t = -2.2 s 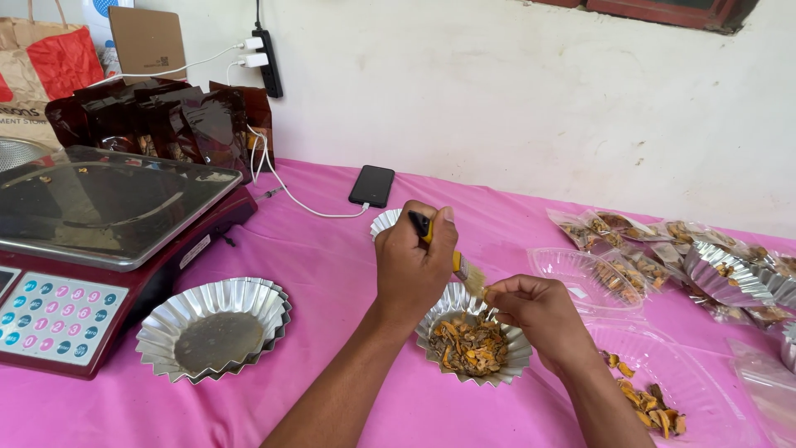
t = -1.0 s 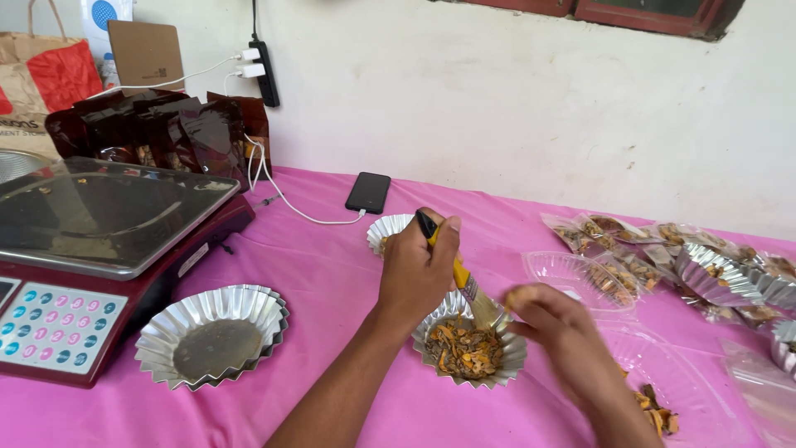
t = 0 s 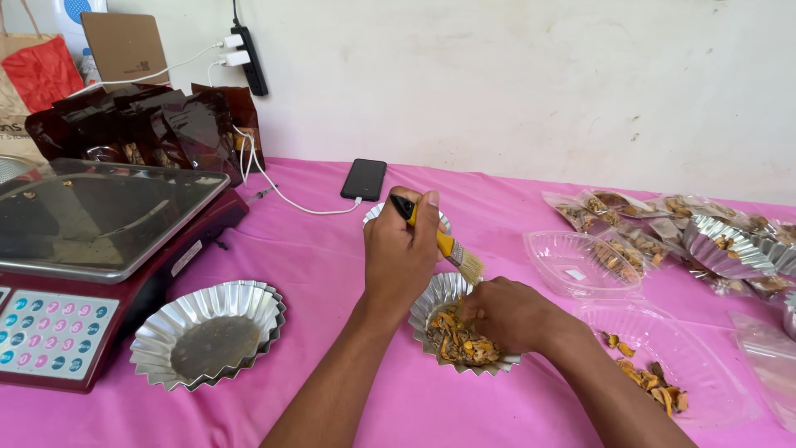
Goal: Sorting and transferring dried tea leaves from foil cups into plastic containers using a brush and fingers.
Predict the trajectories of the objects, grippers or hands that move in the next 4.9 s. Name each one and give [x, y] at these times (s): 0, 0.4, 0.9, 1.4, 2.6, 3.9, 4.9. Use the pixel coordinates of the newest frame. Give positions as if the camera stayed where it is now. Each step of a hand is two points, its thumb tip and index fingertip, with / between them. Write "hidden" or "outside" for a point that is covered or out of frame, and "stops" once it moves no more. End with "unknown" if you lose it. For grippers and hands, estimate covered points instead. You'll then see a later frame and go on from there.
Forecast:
dried orange-brown tea piece: hidden [492, 286] [507, 281] [512, 268] hidden hidden hidden
right hand: [479, 326]/[469, 326] [492, 293]/[489, 287] [513, 285]/[509, 277] [516, 280]/[510, 278] [446, 315]/[442, 315] [497, 256]/[503, 256] [648, 340]/[633, 333]

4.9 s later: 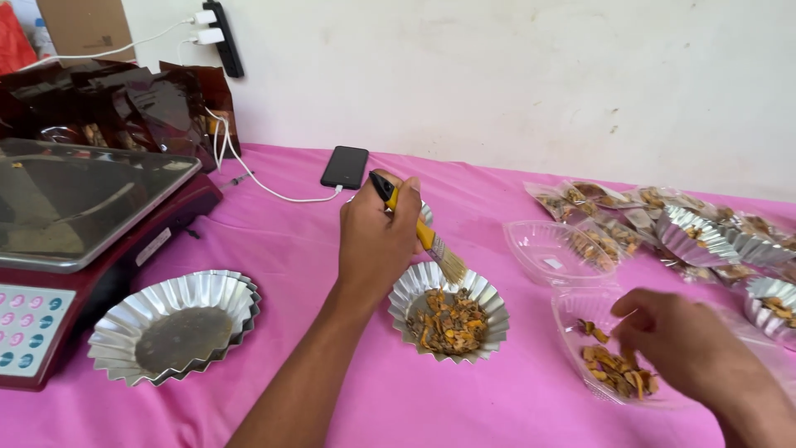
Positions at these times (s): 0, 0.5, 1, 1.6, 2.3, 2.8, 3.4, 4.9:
dried orange-brown tea piece: hidden hidden [453, 275] [453, 270] [474, 255] hidden hidden hidden
left hand: [413, 182]/[411, 211] [416, 191]/[403, 215] [400, 182]/[397, 206] [414, 187]/[411, 215] [416, 184]/[422, 208] [422, 191]/[413, 225] [426, 196]/[411, 223] [403, 187]/[388, 221]
right hand: [625, 330]/[611, 323] [427, 300]/[450, 310] [456, 267]/[454, 270] [461, 264]/[457, 253] [481, 252]/[478, 247] [594, 320]/[620, 304] [475, 306]/[466, 314] [481, 315]/[461, 315]

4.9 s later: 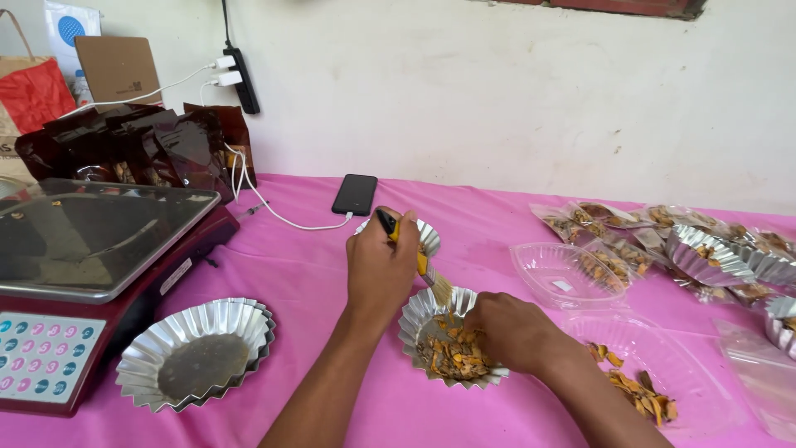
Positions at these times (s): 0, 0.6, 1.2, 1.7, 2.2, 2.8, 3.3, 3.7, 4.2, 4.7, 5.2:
yellow-handled paintbrush: [419, 261] [433, 269] [425, 258] [430, 263] [432, 272] [428, 268] [431, 266] [434, 266] [444, 281] [431, 239] [426, 266]
dried orange-brown tea piece: hidden hidden hidden hidden hidden [467, 311] [468, 305] [473, 304] [480, 288] [479, 280] [505, 279]
left hand: [409, 216]/[395, 248] [428, 222]/[418, 258] [411, 212]/[419, 240] [423, 220]/[416, 246] [431, 226]/[425, 256] [427, 223]/[420, 251] [424, 218]/[420, 243] [425, 220]/[424, 244] [436, 233]/[439, 251] [412, 209]/[420, 228] [414, 216]/[413, 243]
right hand: [489, 338]/[471, 339] [485, 294]/[478, 295] [497, 283]/[488, 278] [559, 346]/[560, 350] [464, 331]/[472, 336] [473, 311]/[462, 303] [471, 315]/[465, 293] [478, 304]/[474, 286] [489, 291]/[492, 274] [487, 280]/[492, 268] [512, 277]/[514, 262]

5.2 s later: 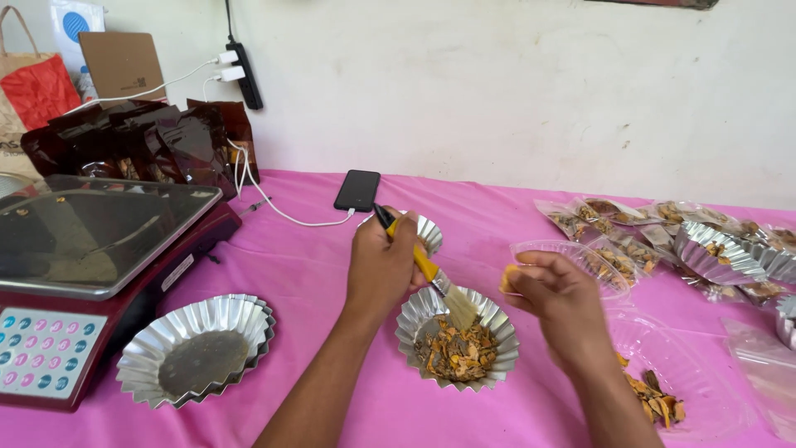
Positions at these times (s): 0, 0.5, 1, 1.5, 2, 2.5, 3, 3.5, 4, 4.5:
yellow-handled paintbrush: [425, 266] [421, 263] [425, 266] [432, 261] [421, 238] [419, 256] [425, 254] [427, 261] [426, 257] [435, 268]
dried orange-brown tea piece: hidden hidden hidden hidden hidden hidden hidden hidden [462, 322] [481, 277]
left hand: [414, 215]/[413, 242] [410, 215]/[404, 247] [420, 221]/[405, 251] [420, 218]/[417, 242] [385, 204]/[403, 225] [393, 209]/[403, 227] [407, 208]/[416, 223] [417, 221]/[412, 243] [416, 215]/[416, 236] [423, 228]/[426, 243]
right hand: [514, 278]/[517, 262] [555, 327]/[545, 331] [483, 347]/[475, 352] [488, 290]/[489, 285] [490, 281]/[491, 266] [492, 281]/[489, 263] [648, 371]/[645, 349] [469, 368]/[468, 365] [467, 334]/[456, 340] [486, 283]/[483, 270]

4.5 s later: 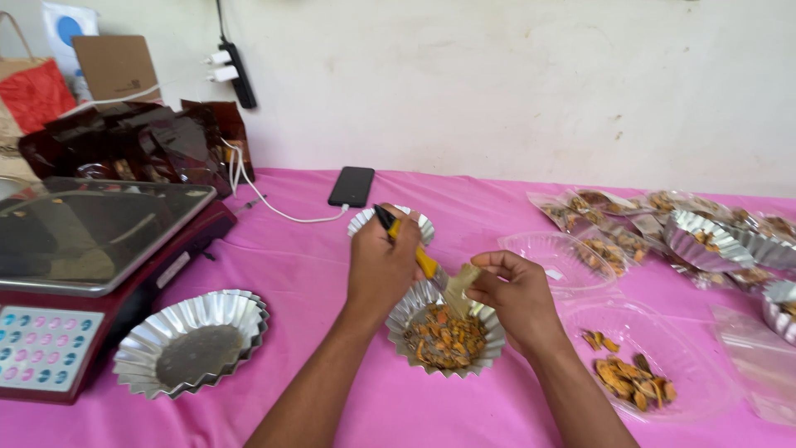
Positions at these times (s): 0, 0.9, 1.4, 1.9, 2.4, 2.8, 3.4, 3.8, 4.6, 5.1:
yellow-handled paintbrush: [423, 261] [401, 237] [420, 257] [400, 247] [408, 243] [416, 253] [408, 253] [403, 254] [411, 250] [415, 260]
dried orange-brown tea piece: hidden hidden hidden hidden hidden hidden hidden hidden [449, 298] [466, 269]
left hand: [410, 222]/[414, 237] [376, 197]/[387, 219] [404, 217]/[410, 229] [388, 211]/[387, 226] [391, 211]/[397, 229] [401, 211]/[405, 230] [394, 207]/[400, 230] [397, 220]/[390, 238] [398, 211]/[393, 235] [412, 219]/[408, 238]
right hand: [476, 276]/[473, 263] [473, 270]/[468, 257] [623, 350]/[628, 323] [438, 321]/[441, 322] [467, 283]/[463, 278] [474, 274]/[469, 269] [604, 326]/[603, 312] [458, 338]/[462, 344] [457, 296]/[444, 302] [473, 273]/[468, 274]

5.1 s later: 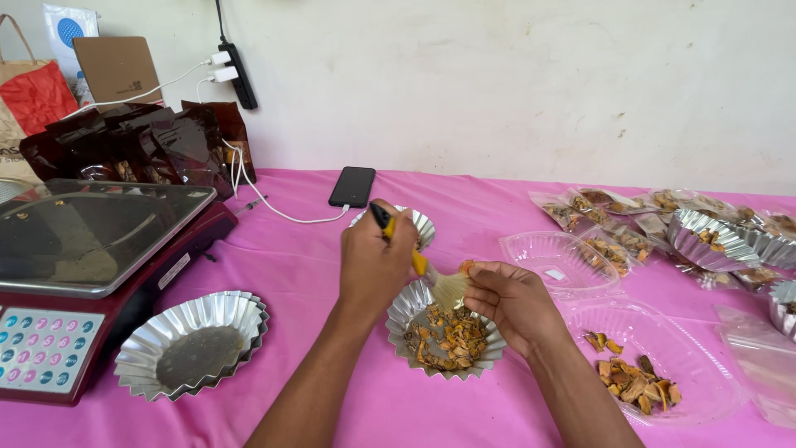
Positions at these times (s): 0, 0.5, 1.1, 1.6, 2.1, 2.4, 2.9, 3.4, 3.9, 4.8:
yellow-handled paintbrush: [414, 259] [405, 240] [408, 245] [408, 252] [408, 254] [408, 253] [397, 243] [413, 247] [403, 249] [401, 245]
dried orange-brown tea piece: hidden hidden hidden hidden hidden [447, 334] [452, 300] [469, 276] [465, 275] hidden
left hand: [411, 218]/[407, 237] [383, 200]/[394, 221] [389, 201]/[393, 223] [399, 213]/[388, 238] [397, 211]/[385, 240] [396, 212]/[387, 236] [380, 204]/[384, 224] [396, 209]/[400, 225] [386, 204]/[393, 224] [387, 199]/[390, 220]
right hand: [473, 272]/[468, 272] [470, 269]/[465, 255] [627, 350]/[617, 335] [456, 344]/[454, 338] [450, 342]/[454, 346] [443, 349]/[440, 341] [462, 293]/[454, 296] [470, 277]/[465, 271] [472, 275]/[468, 263] [580, 332]/[585, 318]

